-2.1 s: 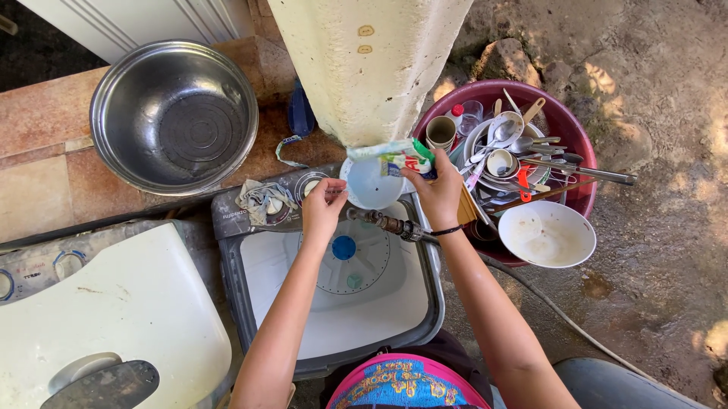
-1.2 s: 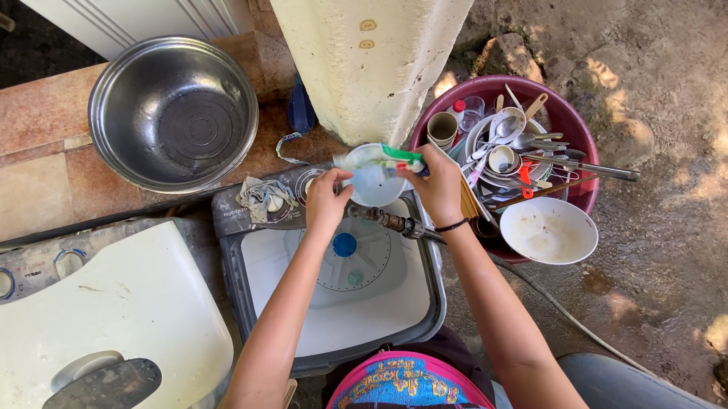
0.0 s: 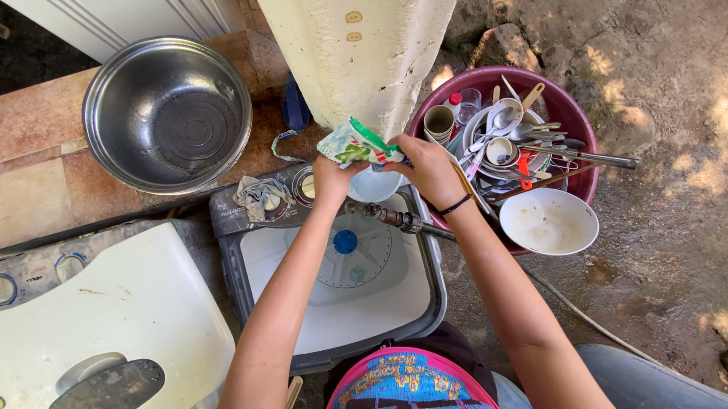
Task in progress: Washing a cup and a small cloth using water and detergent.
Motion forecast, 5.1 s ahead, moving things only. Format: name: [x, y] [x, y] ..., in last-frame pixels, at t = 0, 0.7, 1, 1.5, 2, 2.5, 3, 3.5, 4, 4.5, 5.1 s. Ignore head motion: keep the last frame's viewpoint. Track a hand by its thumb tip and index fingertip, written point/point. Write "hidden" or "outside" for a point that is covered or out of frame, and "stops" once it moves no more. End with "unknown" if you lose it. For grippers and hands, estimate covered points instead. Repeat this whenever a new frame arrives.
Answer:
Ariel detergent sachet: [358, 145] [413, 139] [366, 130] [306, 135] [312, 134] [298, 115] stops
small grey cloth: [263, 195] [263, 195] [263, 195] [263, 195] [263, 195] [260, 183] [236, 229] [348, 217] [357, 217] [353, 218] [349, 223]
hose with metal tap nozzle: [390, 216] [390, 216] [390, 216] [390, 216] [390, 216] [390, 216] [390, 216] [390, 216] [390, 216] [370, 200] [364, 202]
left hand: [368, 165]/[359, 149] [397, 171]/[385, 151] [342, 147]/[329, 140] [277, 132]/[282, 129] [286, 114]/[285, 103] [280, 196]/[264, 182] [265, 212]/[258, 214] [356, 209]/[368, 203] [367, 207]/[365, 209] [358, 202]/[369, 200] [351, 204]/[364, 201]
right hand: [386, 166]/[395, 143] [414, 163]/[408, 156] [399, 172]/[394, 170] [408, 178]/[401, 177] [397, 175]/[394, 172] [390, 195]/[388, 191] [375, 226]/[368, 221] [384, 222]/[378, 215] [387, 234]/[382, 233] [364, 196]/[380, 193] [366, 204]/[377, 197]

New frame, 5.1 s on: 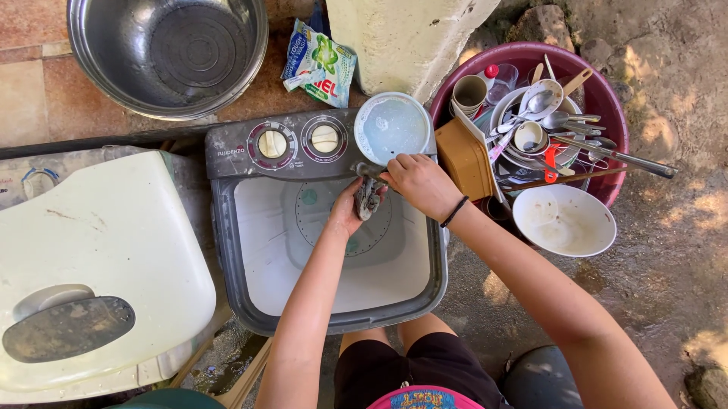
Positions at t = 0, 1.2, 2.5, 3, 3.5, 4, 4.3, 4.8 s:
small grey cloth: [367, 197] [378, 195] [366, 193] [374, 191] [372, 197] [375, 195] [367, 182] [385, 184]
hose with metal tap nozzle: [383, 176] [384, 179] [402, 183] [402, 183] [402, 183] [406, 180] [395, 199] [443, 187]
left hand: [360, 176]/[374, 176] [365, 171]/[379, 171] [363, 186]/[362, 187] [360, 170]/[364, 168] [362, 178]/[364, 178] [373, 181]/[369, 171] [368, 179]/[364, 170] [383, 176]/[383, 167]
right hand: [383, 179]/[397, 174] [382, 190]/[398, 180] [375, 170]/[374, 171] [379, 184]/[379, 179] [383, 191]/[386, 186] [421, 201]/[434, 172] [426, 213]/[409, 185] [475, 205]/[462, 178]

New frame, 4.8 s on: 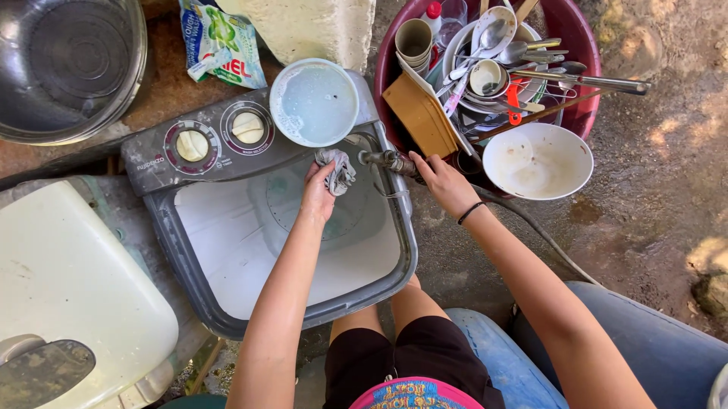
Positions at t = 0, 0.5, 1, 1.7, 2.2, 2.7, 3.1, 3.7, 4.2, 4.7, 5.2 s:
small grey cloth: [337, 170] [362, 163] [356, 163] [352, 163] [360, 159] [358, 171] [343, 175] [368, 179] [382, 198] [354, 180] [359, 179]
left hand: [332, 162]/[332, 152] [352, 151]/[357, 144] [346, 154]/[351, 143] [341, 153]/[345, 143] [350, 152]/[356, 143] [354, 155]/[354, 152] [340, 172]/[335, 164] [361, 149]/[365, 151] [364, 152]/[379, 173] [340, 182]/[344, 154] [358, 171]/[357, 160]
right hand: [434, 177]/[414, 150] [431, 191]/[417, 149] [403, 180]/[402, 153] [397, 185]/[394, 155] [399, 177]/[406, 148] [361, 189]/[355, 187] [354, 161]/[350, 153] [365, 191]/[373, 175] [373, 203]/[366, 202] [374, 167]/[362, 158] [381, 180]/[370, 170]

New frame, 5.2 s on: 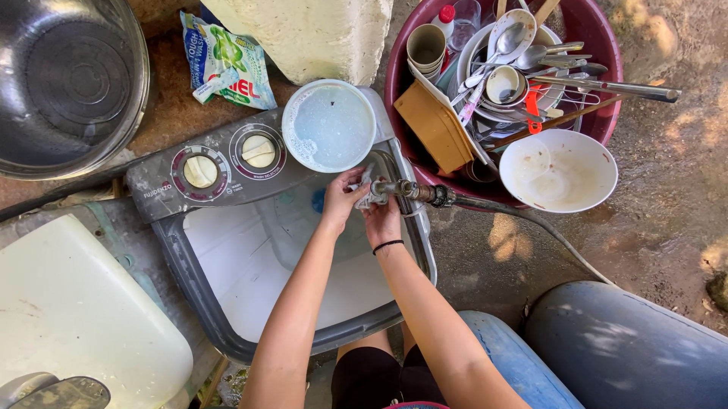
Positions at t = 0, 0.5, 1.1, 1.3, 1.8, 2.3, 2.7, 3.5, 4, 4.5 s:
small grey cloth: [369, 191] [365, 196] [366, 196] [359, 189] [353, 191] [369, 193] [369, 200] [379, 192] [370, 193] [317, 230]
hose with metal tap nozzle: [419, 191] [419, 191] [419, 191] [419, 191] [419, 191] [419, 191] [419, 191] [419, 191] [411, 191] [348, 219]
left hand: [368, 183]/[366, 172] [359, 193]/[362, 180] [357, 178]/[359, 177] [358, 190]/[365, 191] [350, 196]/[354, 191] [369, 185]/[370, 166] [372, 193]/[369, 185] [385, 169]/[379, 171] [378, 166]/[374, 166] [311, 206]/[309, 201]
right hand: [392, 191]/[379, 179] [383, 193]/[386, 187] [387, 202]/[383, 197] [384, 208]/[387, 202] [370, 191]/[374, 184] [380, 185]/[379, 175] [381, 190]/[382, 183] [384, 223]/[382, 207] [428, 205]/[435, 180] [376, 230]/[381, 203]

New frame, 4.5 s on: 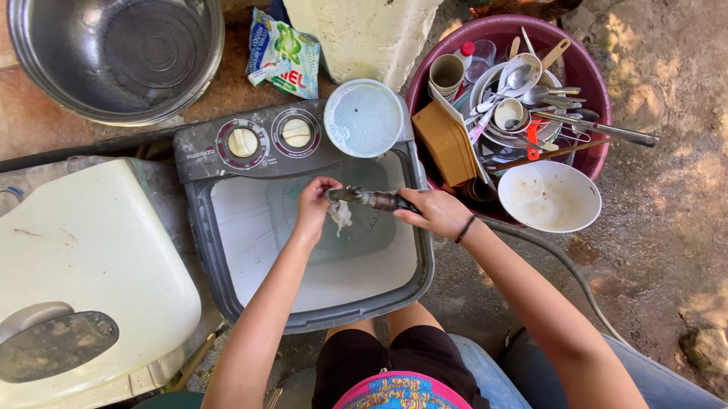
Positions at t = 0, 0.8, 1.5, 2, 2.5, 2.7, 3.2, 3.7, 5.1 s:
small grey cloth: [340, 214] [297, 211] [318, 205] [326, 202] [313, 220] [335, 230] [365, 226] [365, 232] [350, 195]
hose with metal tap nozzle: [375, 200] [351, 201] [354, 188] [352, 202] [373, 260] [383, 246] [397, 222] [400, 210] [397, 199]
left hand: [337, 191]/[337, 186] [285, 190]/[284, 191] [312, 185]/[311, 184] [319, 191]/[316, 185] [307, 215]/[307, 211] [326, 220]/[326, 217] [361, 217]/[360, 214] [363, 218]/[363, 213] [334, 186]/[341, 185]
right hand: [398, 214]/[404, 193] [366, 226]/[373, 193] [362, 207]/[376, 172] [363, 215]/[373, 195] [391, 269]/[389, 246] [397, 258]/[402, 242] [397, 240]/[409, 213] [410, 235]/[417, 198] [371, 179]/[363, 177]

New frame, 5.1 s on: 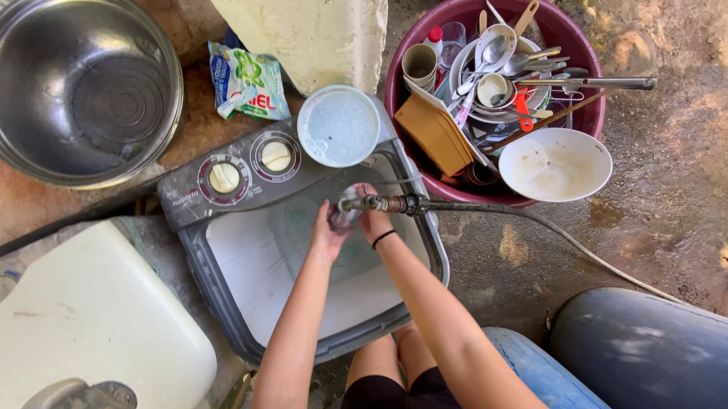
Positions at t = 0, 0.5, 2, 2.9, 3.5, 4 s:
small grey cloth: [345, 209] [361, 207] [358, 213] [342, 223] [351, 209] [346, 232]
left hand: [328, 203]/[335, 201] [349, 193]/[355, 203] [353, 194]/[352, 189] [335, 205]/[333, 199] [340, 193]/[339, 186] [336, 232]/[340, 225]
right hand: [362, 189]/[354, 189] [377, 193]/[376, 193] [487, 152]/[496, 150] [346, 207]/[343, 205] [355, 211]/[350, 205] [353, 217]/[347, 229]

